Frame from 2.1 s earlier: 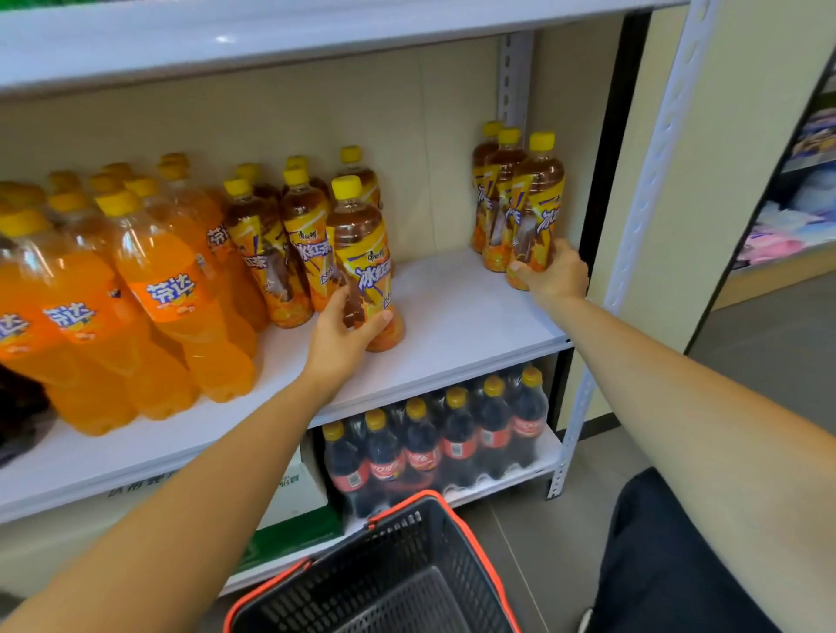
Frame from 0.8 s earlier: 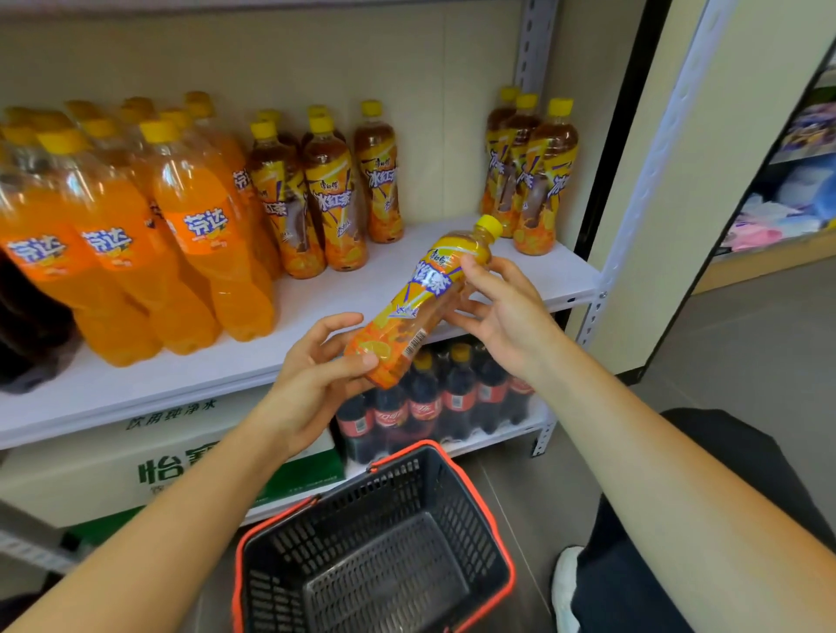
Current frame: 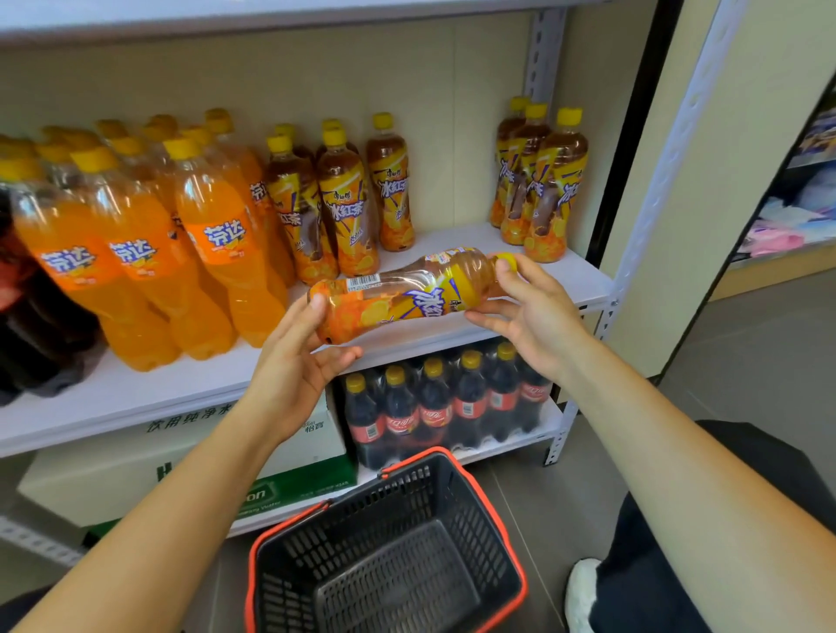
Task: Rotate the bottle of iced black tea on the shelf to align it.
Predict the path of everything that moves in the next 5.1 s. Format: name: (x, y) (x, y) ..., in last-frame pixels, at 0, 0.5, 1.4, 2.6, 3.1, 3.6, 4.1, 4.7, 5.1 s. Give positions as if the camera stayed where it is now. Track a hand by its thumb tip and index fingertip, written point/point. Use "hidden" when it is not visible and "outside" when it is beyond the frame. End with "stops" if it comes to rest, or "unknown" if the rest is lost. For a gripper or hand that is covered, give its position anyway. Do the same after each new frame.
iced tea bottle with yellow cap: (409, 292) (388, 287) (364, 328) (359, 292) (394, 301) (404, 313) (438, 276) (553, 203) (574, 197)
iced tea bottle with yellow cap: (346, 205) (346, 205) (346, 205) (346, 205) (346, 205) (346, 205) (346, 205) (349, 202) (368, 206)
left hand: (324, 298)/(339, 289) (305, 290)/(321, 310) (380, 357)/(364, 286) (350, 272)/(358, 271) (383, 330)/(377, 284) (423, 354)/(405, 284) (383, 335)/(401, 305) (379, 255)/(327, 227) (385, 254)/(346, 238)
right hand: (494, 263)/(482, 263) (474, 282)/(469, 269) (417, 337)/(414, 307) (392, 371)/(399, 307) (422, 313)/(398, 329) (428, 292)/(396, 317) (440, 310)/(433, 309) (533, 266)/(563, 237) (541, 260)/(575, 233)

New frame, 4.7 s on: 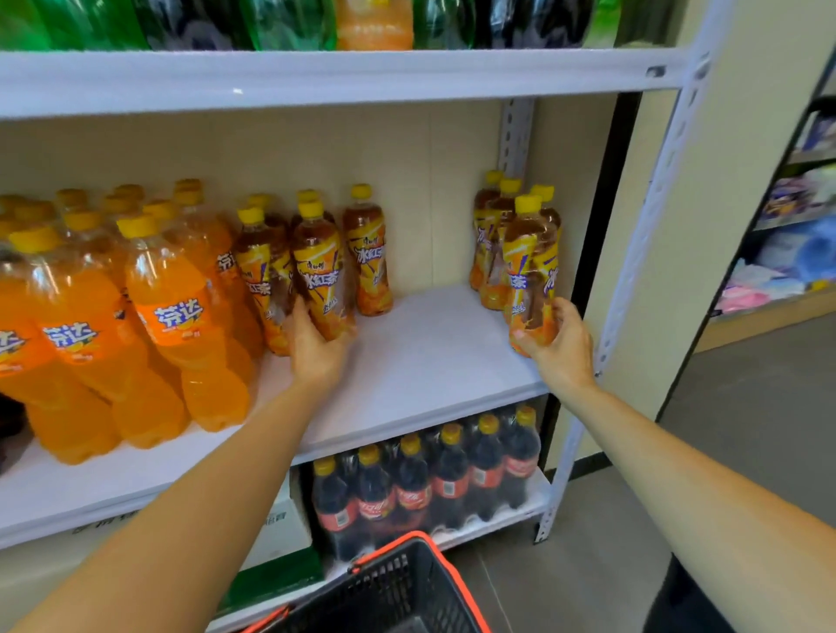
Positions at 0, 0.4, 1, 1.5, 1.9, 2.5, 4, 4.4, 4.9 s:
iced tea bottle with yellow cap: (530, 277) (550, 271) (561, 271) stops
iced tea bottle with yellow cap: (323, 271) (342, 275) (368, 278) (410, 314) (426, 390) (407, 421) (432, 392) (435, 425) (389, 480)
left hand: (353, 323)/(300, 294) (360, 322)/(320, 305) (381, 325)/(364, 307) (422, 371)/(391, 353) (425, 452)/(396, 433) (381, 453)/(389, 448) (353, 421)/(400, 445) (338, 415)/(351, 399) (351, 457)/(353, 426)
right hand: (513, 337)/(542, 307) (521, 330)/(554, 303) (532, 334)/(564, 306) (438, 363)/(458, 322) (425, 387)/(418, 369) (431, 377)/(420, 376) (463, 359)/(443, 339) (430, 404)/(431, 370) (389, 508)/(378, 412)

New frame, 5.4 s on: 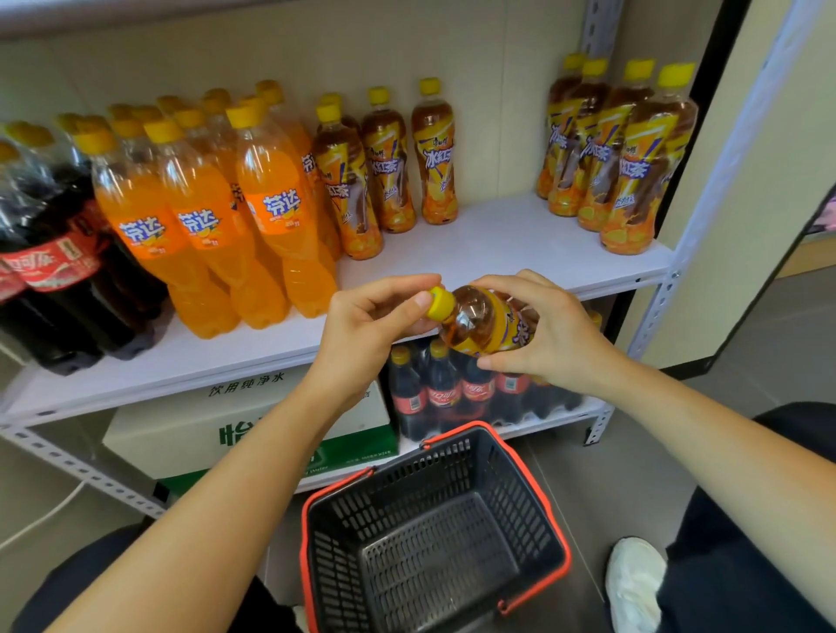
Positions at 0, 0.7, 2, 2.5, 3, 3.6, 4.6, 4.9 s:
iced tea bottle with yellow cap: (491, 322) (502, 321) (477, 304) (510, 217) (536, 184) (537, 175) (524, 135) (528, 134)
iced tea bottle with yellow cap: (347, 184) (347, 184) (347, 184) (347, 184) (350, 178) (392, 172) (404, 189) (410, 192)
left hand: (427, 296)/(438, 280) (467, 351)/(460, 304) (459, 326)/(452, 311) (429, 299)/(427, 275) (397, 232)/(342, 198) (404, 224)/(364, 201) (422, 247)/(400, 225) (426, 247)/(417, 216)
right hand: (478, 364)/(471, 287) (496, 296)/(495, 282) (488, 310)/(485, 284) (497, 276)/(531, 188) (520, 233)/(556, 192) (519, 259)/(525, 228) (501, 211)/(504, 184) (480, 223)/(487, 202)

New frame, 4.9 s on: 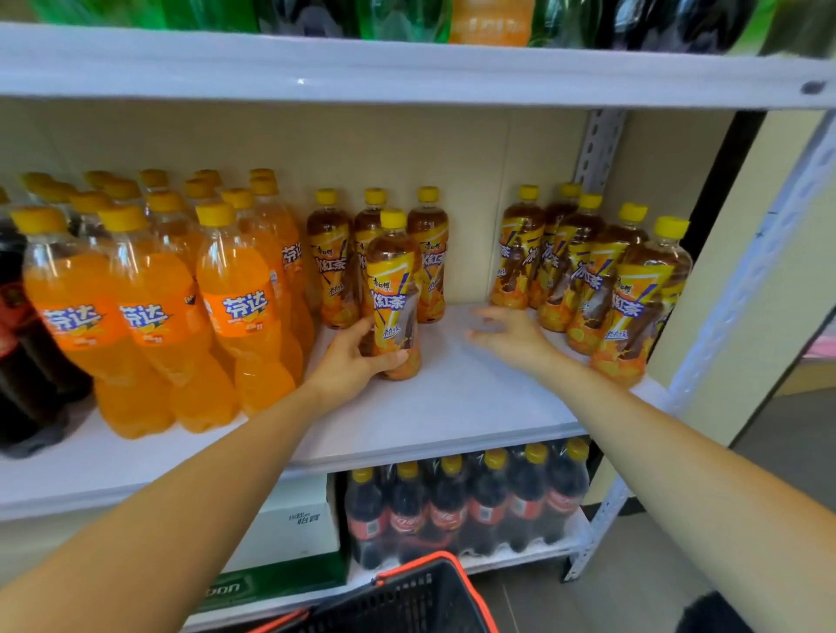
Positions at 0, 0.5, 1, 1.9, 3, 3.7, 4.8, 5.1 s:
iced tea bottle with yellow cap: (395, 296) (461, 398) (467, 439) (472, 429) (459, 446) (473, 447) (421, 581) (422, 582)
left hand: (405, 355)/(399, 319) (445, 444)/(445, 401) (436, 491)/(420, 431) (448, 513)/(441, 479) (428, 503)/(424, 460) (439, 514)/(421, 469) (379, 478)/(378, 456) (376, 466)/(379, 419)
right hand: (466, 333)/(474, 309) (462, 393)/(442, 385) (469, 401)/(441, 399) (502, 378)/(480, 380) (488, 403)/(478, 377) (468, 413)/(490, 375) (412, 561)/(400, 451) (422, 549)/(408, 444)

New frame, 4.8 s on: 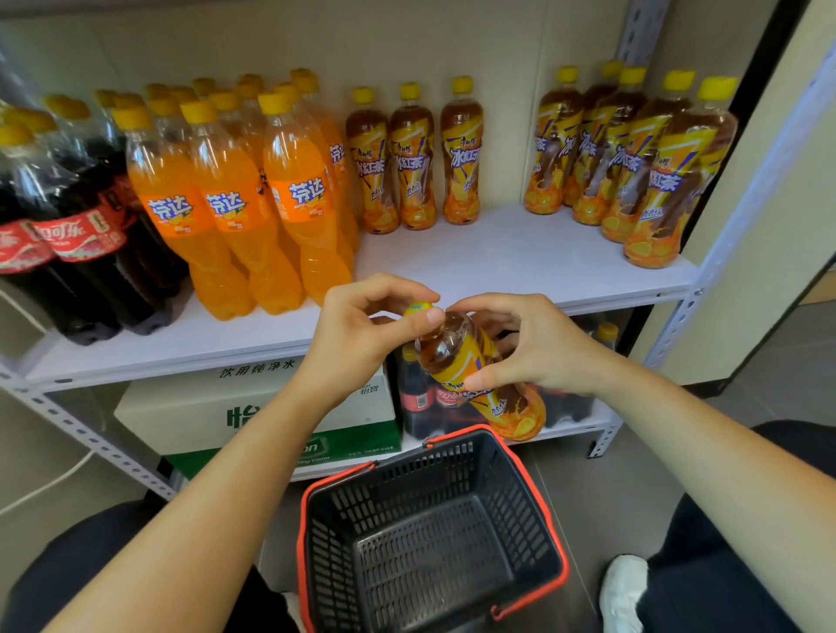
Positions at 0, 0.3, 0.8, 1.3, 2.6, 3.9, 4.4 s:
iced tea bottle with yellow cap: (475, 373) (477, 366) (483, 323) (470, 279) (499, 287) (552, 167) (557, 156)
left hand: (436, 315)/(434, 299) (433, 307)/(433, 268) (448, 326)/(448, 297) (432, 292)/(429, 264) (469, 372)/(484, 312) (412, 206)/(367, 179) (413, 202)/(371, 179)
right hand: (464, 384)/(449, 309) (473, 367)/(459, 288) (497, 288)/(493, 260) (512, 281)/(496, 278) (509, 270)/(503, 240) (531, 219)/(553, 201) (541, 210)/(562, 191)

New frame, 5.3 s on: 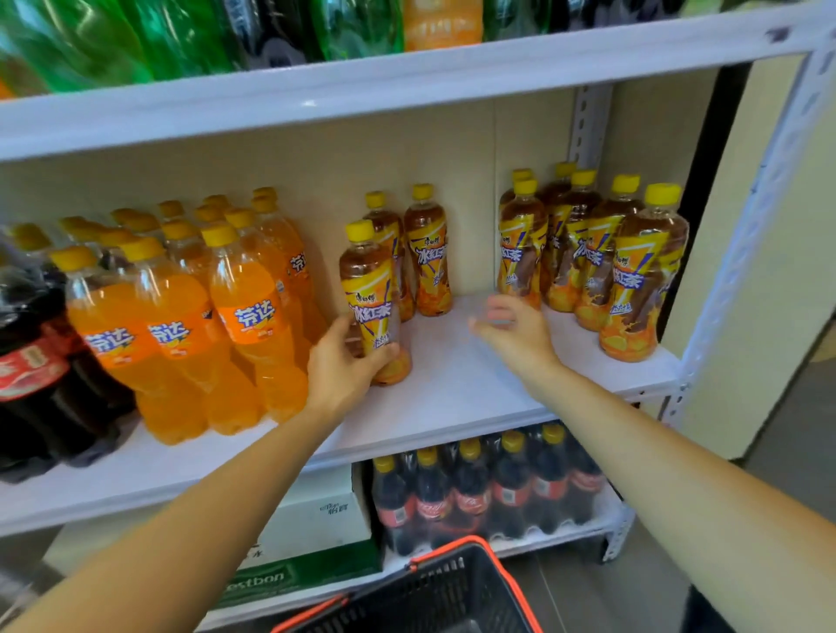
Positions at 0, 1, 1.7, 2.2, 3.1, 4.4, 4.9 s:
iced tea bottle with yellow cap: (374, 304) (404, 431) (397, 487) (387, 509) (391, 505) (432, 432) (409, 428)
left hand: (395, 345)/(369, 317) (363, 395)/(366, 351) (364, 391)/(371, 376) (383, 401)/(368, 388) (372, 432)/(380, 400) (427, 532)/(431, 408) (421, 457)/(409, 392)
right hand: (469, 325)/(484, 304) (429, 411)/(396, 419) (396, 482)/(403, 449) (385, 483)/(402, 449) (393, 515)/(405, 434) (469, 387)/(454, 391) (453, 413)/(434, 412)

